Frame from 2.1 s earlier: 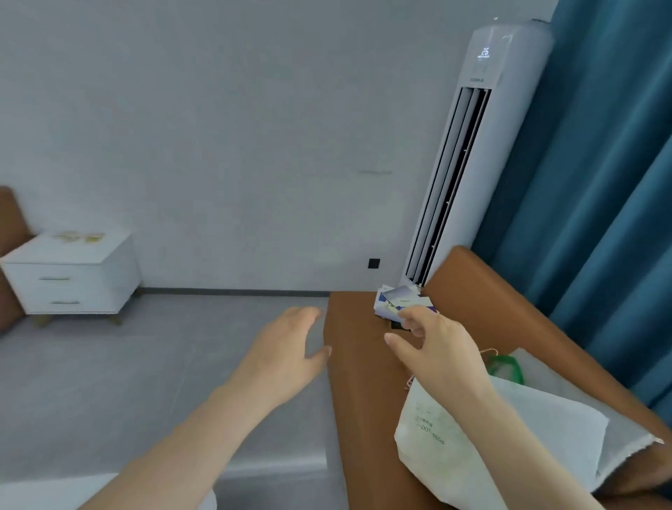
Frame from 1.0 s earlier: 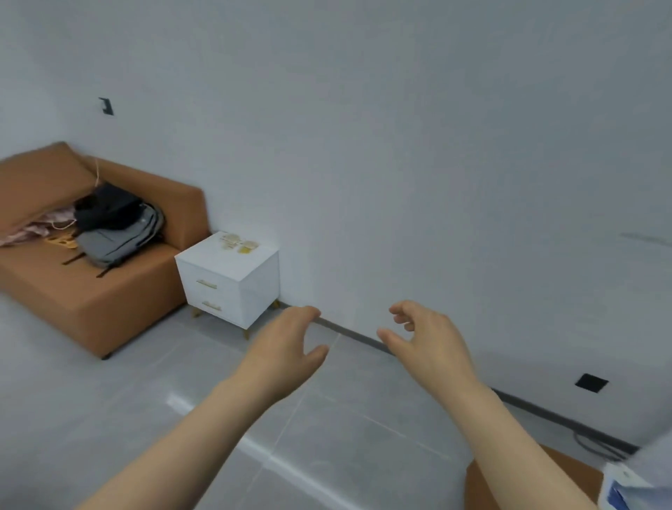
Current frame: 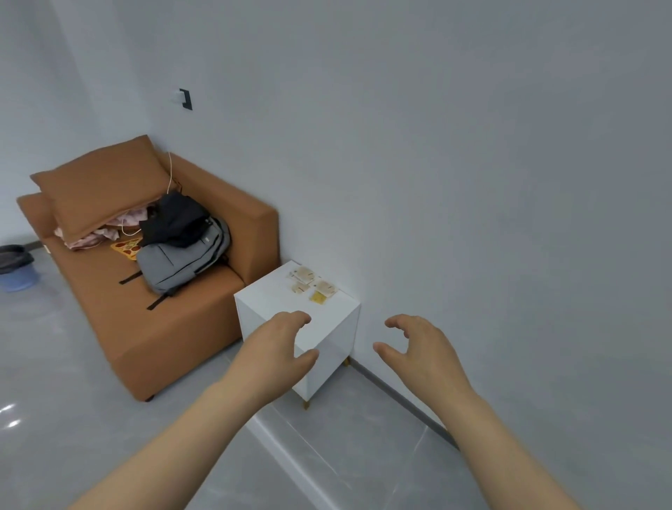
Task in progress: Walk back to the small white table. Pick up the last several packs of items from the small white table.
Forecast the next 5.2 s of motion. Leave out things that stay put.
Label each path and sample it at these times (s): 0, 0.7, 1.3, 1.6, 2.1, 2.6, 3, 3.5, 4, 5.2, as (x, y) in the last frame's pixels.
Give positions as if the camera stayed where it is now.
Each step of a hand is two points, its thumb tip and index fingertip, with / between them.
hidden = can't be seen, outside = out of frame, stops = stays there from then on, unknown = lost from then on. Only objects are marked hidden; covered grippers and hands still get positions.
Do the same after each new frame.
bunch of clear beige snack packs: (301, 280) (301, 280) (301, 280) (301, 280) (301, 280) (303, 280) (307, 282) (310, 284) (309, 283) (336, 244)
bunch of beige and yellow snack packs: (322, 291) (322, 291) (322, 291) (322, 291) (322, 291) (320, 294) (322, 293) (322, 296) (318, 297) (340, 286)
left hand: (317, 343)/(311, 308) (282, 224)/(281, 212) (280, 221)/(283, 216) (289, 240)/(290, 236) (302, 280)/(303, 260) (295, 293)/(295, 281) (302, 289)/(306, 268) (310, 283)/(303, 275) (305, 287)/(300, 281) (330, 242)/(339, 237)
right hand: (378, 339)/(386, 314) (318, 228)/(324, 221) (310, 238)/(317, 237) (313, 255)/(322, 253) (310, 287)/(325, 276) (305, 298)/(320, 291) (304, 289)/(332, 292) (313, 289)/(330, 296) (313, 296)/(320, 296) (326, 276)/(336, 277)

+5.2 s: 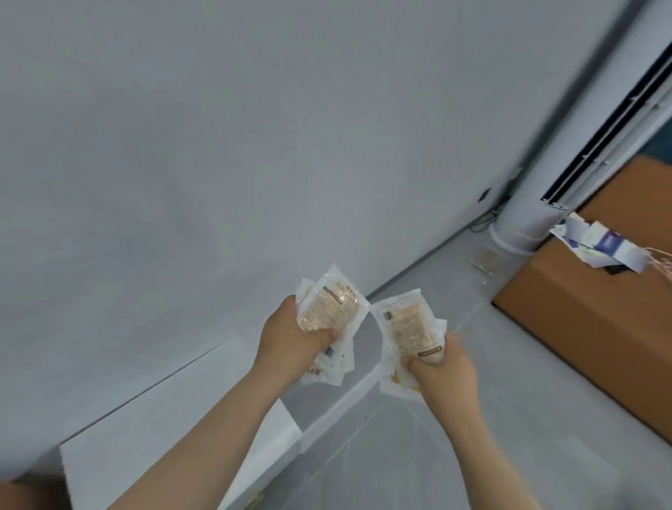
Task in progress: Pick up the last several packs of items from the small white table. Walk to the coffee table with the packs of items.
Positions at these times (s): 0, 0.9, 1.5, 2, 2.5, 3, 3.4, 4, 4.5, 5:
bunch of clear beige snack packs: (330, 319) outside outside outside outside outside outside hidden hidden hidden
bunch of beige and yellow snack packs: (411, 339) outside outside outside outside outside outside hidden hidden hidden
left hand: (336, 327)/(319, 307) outside outside outside outside outside outside unknown
right hand: (410, 354)/(416, 339) outside outside outside outside outside outside unknown

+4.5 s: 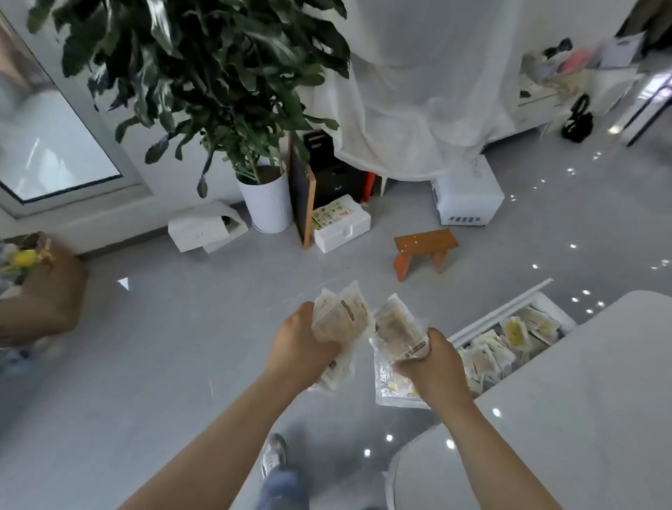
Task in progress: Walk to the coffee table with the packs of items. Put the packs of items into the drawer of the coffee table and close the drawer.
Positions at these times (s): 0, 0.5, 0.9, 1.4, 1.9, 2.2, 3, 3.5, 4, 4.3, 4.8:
bunch of clear beige snack packs: (340, 326) (360, 247) (420, 223) (469, 202) (519, 213) (551, 234) (566, 279) (535, 320) (524, 331) (523, 322) (522, 330)
bunch of beige and yellow snack packs: (399, 339) (396, 275) (444, 258) (488, 239) (511, 255) (536, 276) (527, 298) (505, 336) (493, 347) (495, 335) (490, 349)
left hand: (332, 339)/(323, 324) (351, 249)/(348, 239) (412, 224)/(418, 213) (460, 199)/(471, 194) (514, 208)/(526, 205) (546, 229)/(561, 230) (562, 273)/(576, 279) (532, 317)/(545, 319) (520, 326)/(531, 329) (518, 317)/(531, 322) (514, 326)/(538, 338)
right hand: (395, 362)/(408, 346) (387, 288)/(401, 281) (433, 264)/(446, 263) (474, 241)/(491, 243) (499, 250)/(515, 259) (522, 270)/(532, 279) (521, 289)/(521, 297) (499, 329)/(503, 337) (484, 339)/(487, 344) (487, 329)/(491, 334) (490, 340)/(489, 361)

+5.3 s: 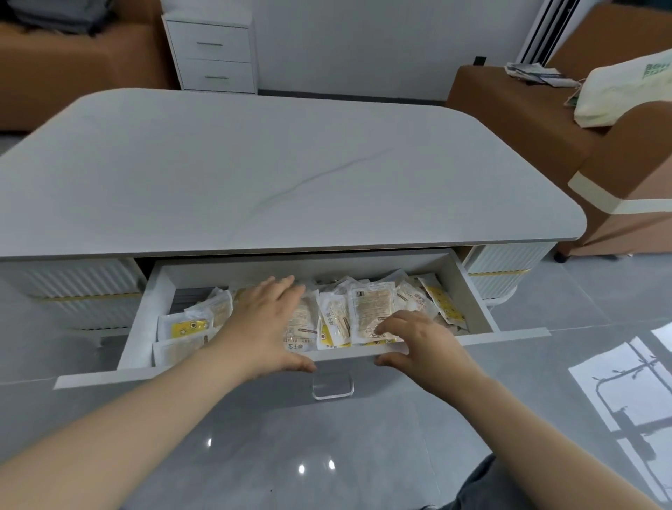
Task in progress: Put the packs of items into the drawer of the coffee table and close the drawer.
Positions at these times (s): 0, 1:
wide white drawer with metal handle: (310, 326) (311, 293)
left hand: (322, 366)/(304, 275) (295, 273)/(282, 235)
right hand: (371, 353)/(371, 320) (354, 271)/(365, 237)

